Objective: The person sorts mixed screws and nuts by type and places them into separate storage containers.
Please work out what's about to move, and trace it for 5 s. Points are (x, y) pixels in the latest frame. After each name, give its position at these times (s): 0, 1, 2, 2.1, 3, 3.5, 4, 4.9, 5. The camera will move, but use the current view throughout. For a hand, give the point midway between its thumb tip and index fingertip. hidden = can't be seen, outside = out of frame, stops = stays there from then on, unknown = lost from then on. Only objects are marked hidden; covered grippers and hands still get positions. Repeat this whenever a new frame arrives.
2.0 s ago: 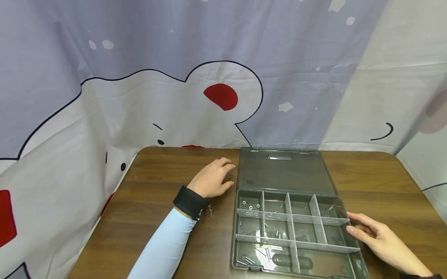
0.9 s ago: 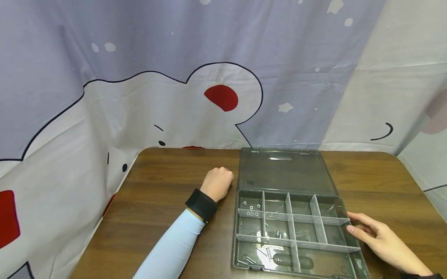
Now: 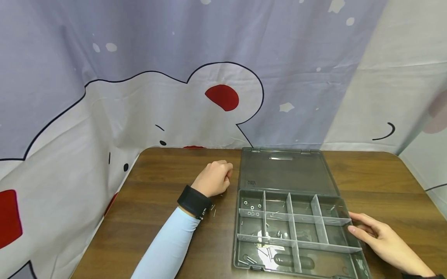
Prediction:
left hand: (224, 176) (291, 192) (325, 209) (320, 209) (231, 185) (220, 193) (220, 193) (219, 190) (220, 188)

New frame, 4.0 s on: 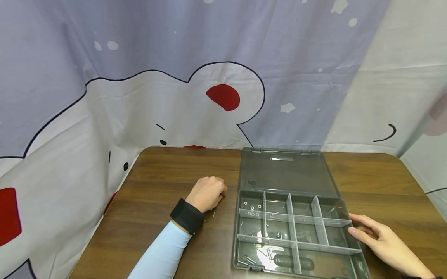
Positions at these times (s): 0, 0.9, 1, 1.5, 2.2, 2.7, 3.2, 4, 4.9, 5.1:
left hand: (221, 193) (219, 190) (220, 188) (226, 186) (268, 189) (301, 199) (320, 217) (249, 196) (213, 197) (213, 198)

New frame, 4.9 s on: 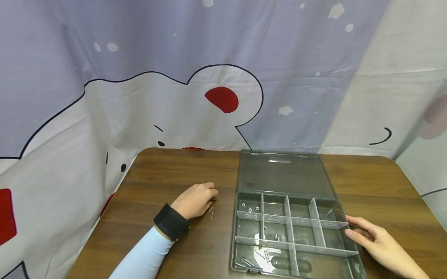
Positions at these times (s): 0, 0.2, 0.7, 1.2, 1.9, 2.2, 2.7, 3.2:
left hand: (211, 199) (211, 199) (208, 200) (207, 198) (244, 192) (265, 198) (292, 201) (317, 211)

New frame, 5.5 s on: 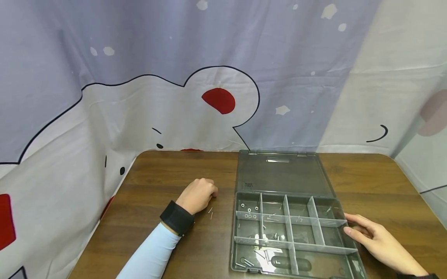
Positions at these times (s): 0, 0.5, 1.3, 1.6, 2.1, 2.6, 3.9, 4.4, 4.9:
left hand: (211, 193) (205, 192) (240, 186) (263, 190) (291, 200) (317, 207) (228, 201) (212, 208) (209, 210)

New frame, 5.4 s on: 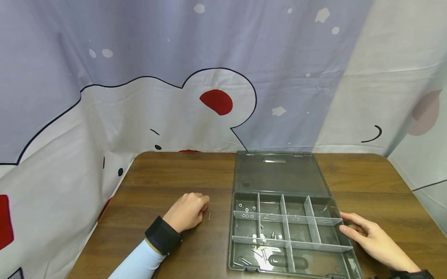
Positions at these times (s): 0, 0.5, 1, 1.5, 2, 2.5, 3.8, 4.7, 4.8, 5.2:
left hand: (199, 207) (207, 203) (244, 203) (290, 216) (302, 221) (311, 236) (215, 216) (205, 216) stops

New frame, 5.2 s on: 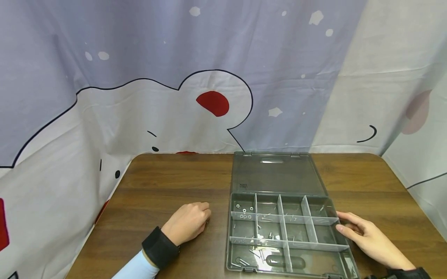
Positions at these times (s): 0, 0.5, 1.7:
left hand: (203, 216) (204, 216) (264, 212)

